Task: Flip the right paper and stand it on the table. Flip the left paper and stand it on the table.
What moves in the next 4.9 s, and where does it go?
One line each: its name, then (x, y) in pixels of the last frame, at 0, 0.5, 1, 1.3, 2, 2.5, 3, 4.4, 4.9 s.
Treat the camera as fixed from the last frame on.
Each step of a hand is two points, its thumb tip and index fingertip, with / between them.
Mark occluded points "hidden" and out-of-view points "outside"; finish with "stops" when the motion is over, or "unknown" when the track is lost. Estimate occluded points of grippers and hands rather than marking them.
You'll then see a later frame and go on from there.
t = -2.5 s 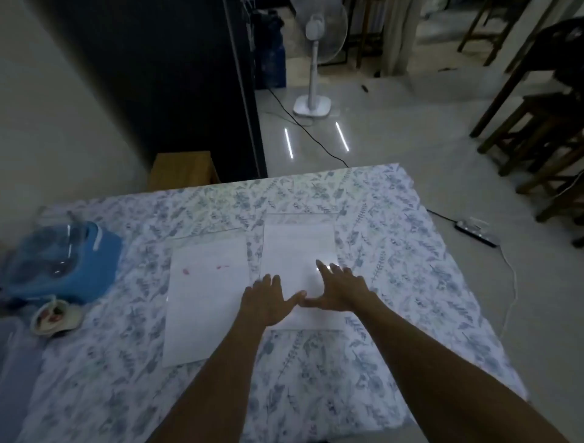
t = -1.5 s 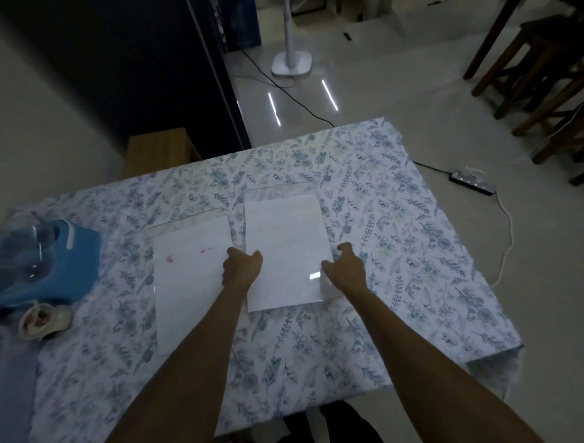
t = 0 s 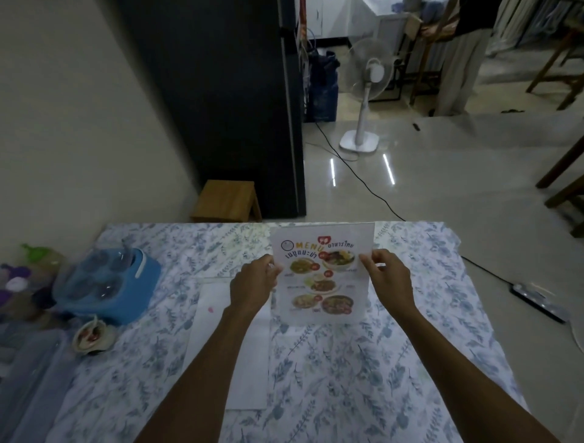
Chinese food menu in clear stand: (224, 340) (224, 340) (224, 340) (224, 340) (224, 340) (224, 340) (212, 352) (212, 308) (215, 276)
left hand: (280, 263)/(276, 274) (283, 267)/(275, 276) (286, 277)/(281, 284) (282, 321)/(279, 324) (284, 323)/(281, 326) (221, 358)/(210, 346) (172, 381)/(165, 361) (181, 353)/(180, 344) (184, 317)/(183, 314)
right hand: (364, 254)/(365, 260) (363, 263)/(364, 269) (359, 286)/(362, 288) (359, 299)/(362, 299) (357, 324)/(364, 333) (288, 365)/(294, 372) (249, 376)/(256, 372) (248, 356)/(257, 342) (247, 318)/(260, 305)

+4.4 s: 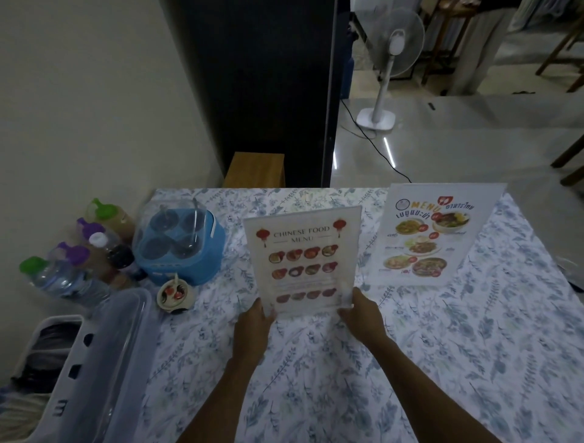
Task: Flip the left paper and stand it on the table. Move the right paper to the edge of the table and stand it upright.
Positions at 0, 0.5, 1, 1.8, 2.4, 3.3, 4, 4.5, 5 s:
Thai food menu in clear stand: (427, 237) (427, 237) (427, 237) (427, 237) (426, 235) (514, 186) (502, 158) (498, 155) (496, 154)
Chinese food menu in clear stand: (305, 265) (299, 235) (295, 239) stops
left hand: (277, 309)/(271, 302) (270, 276)/(265, 273) (292, 308)/(251, 279) (386, 289)/(360, 265) (390, 276)/(369, 267) (473, 226)/(453, 217) (469, 199)/(455, 194) (468, 196)/(454, 194) (467, 202)/(449, 190)
right hand: (342, 311)/(346, 299) (330, 277)/(339, 265) (340, 301)/(351, 288) (415, 303)/(444, 284) (429, 284)/(440, 281) (512, 234)/(521, 235) (509, 201)/(513, 200) (510, 198)/(511, 194) (508, 199)/(510, 197)

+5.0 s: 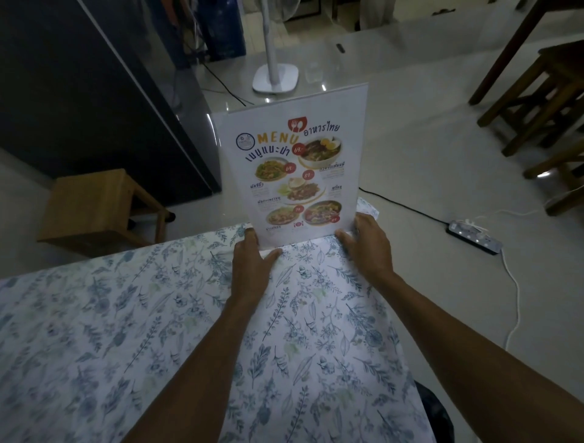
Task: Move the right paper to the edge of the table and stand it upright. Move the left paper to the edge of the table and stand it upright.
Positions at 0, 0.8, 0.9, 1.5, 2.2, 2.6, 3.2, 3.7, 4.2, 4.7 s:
left hand: (281, 249)/(258, 233) (255, 348)/(247, 324) (240, 379)/(233, 353) outside outside outside outside outside outside outside
right hand: (339, 231)/(347, 221) (332, 326)/(350, 303) (309, 349)/(331, 323) outside outside/(63, 426) outside (36, 398)/(62, 380) outside outside outside

